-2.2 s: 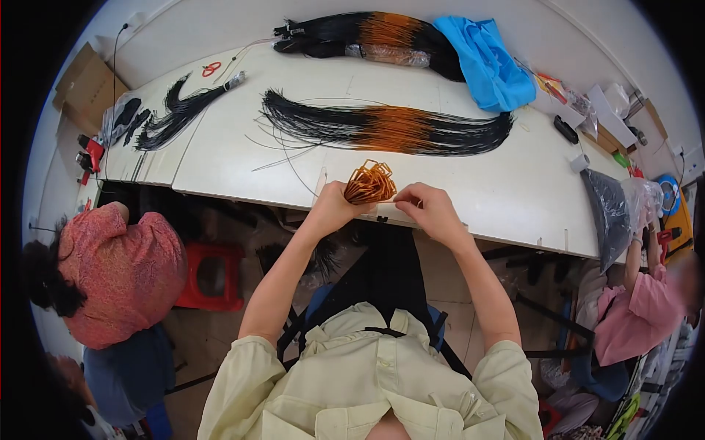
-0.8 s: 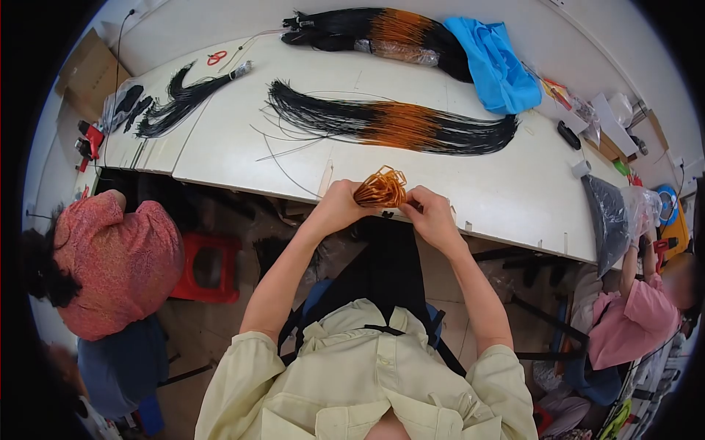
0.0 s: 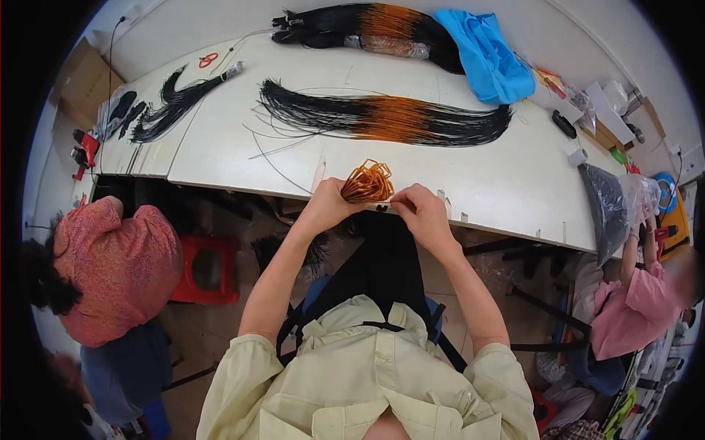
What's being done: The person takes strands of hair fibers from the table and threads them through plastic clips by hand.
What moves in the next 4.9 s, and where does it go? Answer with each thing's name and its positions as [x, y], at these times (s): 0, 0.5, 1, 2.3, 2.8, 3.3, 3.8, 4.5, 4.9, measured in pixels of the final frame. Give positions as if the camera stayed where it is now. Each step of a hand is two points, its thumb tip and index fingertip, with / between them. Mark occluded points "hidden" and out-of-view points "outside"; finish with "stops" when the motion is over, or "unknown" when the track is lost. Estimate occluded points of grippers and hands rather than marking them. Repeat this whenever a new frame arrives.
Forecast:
bunch of folded orange-and-black strands: [368, 183] [343, 180] [368, 188] [365, 187] [368, 190] [369, 219] [342, 211] [369, 210] [285, 194]
single black strand with orange middle: [379, 203] [370, 200] [379, 205] [377, 205] [379, 207] [387, 221] [380, 223] hidden hidden
left hand: [364, 205]/[355, 201] [341, 205]/[333, 202] [363, 208]/[355, 201] [363, 209]/[357, 202] [364, 211]/[358, 202] [369, 240]/[365, 235] [358, 225]/[358, 226] [372, 224]/[376, 213] [295, 217]/[294, 220]
right hand: [400, 202]/[398, 202] [399, 203]/[399, 202] [399, 206]/[399, 205] [395, 208]/[395, 204] [397, 209]/[396, 206] [385, 227]/[385, 225] [378, 244]/[377, 243] [417, 197]/[414, 190] [413, 133]/[411, 130]

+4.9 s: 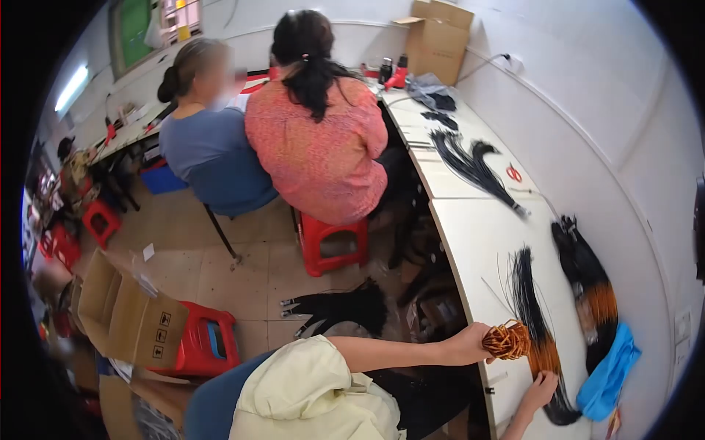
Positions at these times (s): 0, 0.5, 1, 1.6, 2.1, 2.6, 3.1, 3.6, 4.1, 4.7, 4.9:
bunch of folded orange-and-black strands: [507, 340] [489, 305] [494, 302] [535, 345] [515, 369] [506, 363] [506, 362] [506, 364] [506, 373] stops
single black strand with orange middle: hidden hidden hidden [505, 377] [505, 389] [506, 394] [506, 394] [502, 386] [498, 386] [505, 397] [505, 397]
left hand: [493, 352]/[494, 354] [492, 316]/[497, 317] [486, 320]/[486, 314] [518, 360]/[513, 358] [497, 380]/[492, 373] [494, 373]/[489, 367] [495, 373]/[492, 367] [494, 374]/[490, 367] [493, 376]/[490, 367] stops
right hand: [541, 375]/[542, 373] [554, 378]/[554, 378] [612, 377]/[612, 380] [509, 398]/[510, 396] [512, 402]/[512, 400] [514, 417]/[513, 419] [512, 420]/[512, 423] [510, 402]/[510, 401] [505, 400]/[506, 399] [511, 418]/[511, 418] [510, 418]/[511, 419]

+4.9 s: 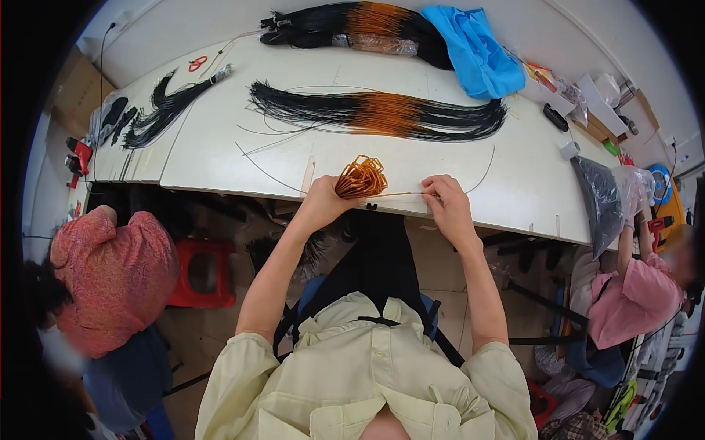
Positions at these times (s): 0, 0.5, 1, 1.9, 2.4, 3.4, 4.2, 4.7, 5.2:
bunch of folded orange-and-black strands: [360, 178] [362, 179] [334, 162] [358, 185] [358, 186] [360, 194] [336, 207] [351, 212] [239, 222]
single black strand with orange middle: [391, 194] [390, 196] [356, 200] [389, 202] [388, 202] [372, 208] [370, 219] hidden hidden
left hand: [359, 202]/[348, 199] [359, 203]/[349, 198] [339, 188]/[331, 187] [355, 207]/[347, 202] [354, 208]/[346, 202] [353, 215]/[348, 207] [350, 220]/[351, 224] [365, 220]/[366, 219] [277, 199]/[284, 208]
right hand: [427, 197]/[429, 198] [425, 198]/[423, 193] [387, 201]/[386, 200] [424, 204]/[424, 200] [423, 206]/[423, 202] [388, 209]/[385, 204] [368, 243]/[367, 243] [388, 235]/[386, 232] [397, 139]/[395, 133]

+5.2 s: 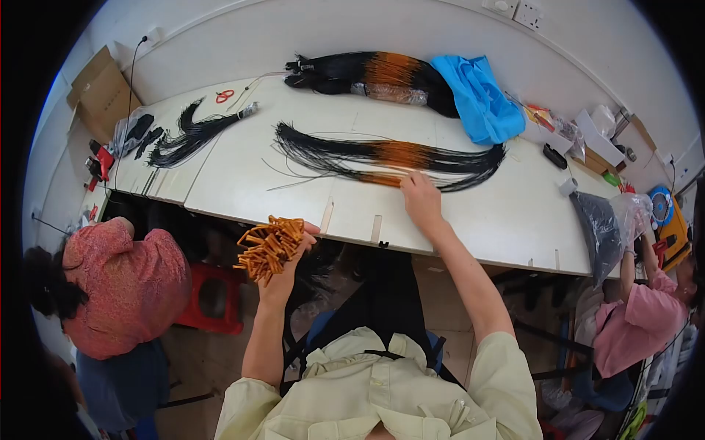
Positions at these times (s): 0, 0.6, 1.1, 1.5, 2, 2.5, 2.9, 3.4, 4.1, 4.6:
bunch of folded orange-and-black strands: [271, 246] [288, 232] [317, 206] [376, 214] [372, 218] [373, 224] [375, 227] [369, 263] [374, 242] [360, 243]
single black strand with orange middle: hidden [393, 170] [378, 232] [389, 236] [384, 236] [383, 241] [384, 242] [386, 249] hidden hidden
left hand: [306, 230]/[312, 238] [315, 236]/[310, 232] [337, 225]/[332, 221] [375, 237]/[364, 234] [372, 239]/[362, 237] [372, 245]/[365, 239] [369, 246]/[364, 240] [369, 279]/[365, 276] [385, 255]/[384, 255] [377, 251]/[376, 248]
right hand: [408, 184]/[406, 178] [420, 167]/[418, 168] [421, 236]/[418, 237] [414, 238]/[410, 240] [402, 234]/[400, 231] [399, 243]/[396, 241] [401, 244]/[398, 243] [385, 260]/[385, 259] [379, 282]/[379, 281] [414, 205]/[414, 202]

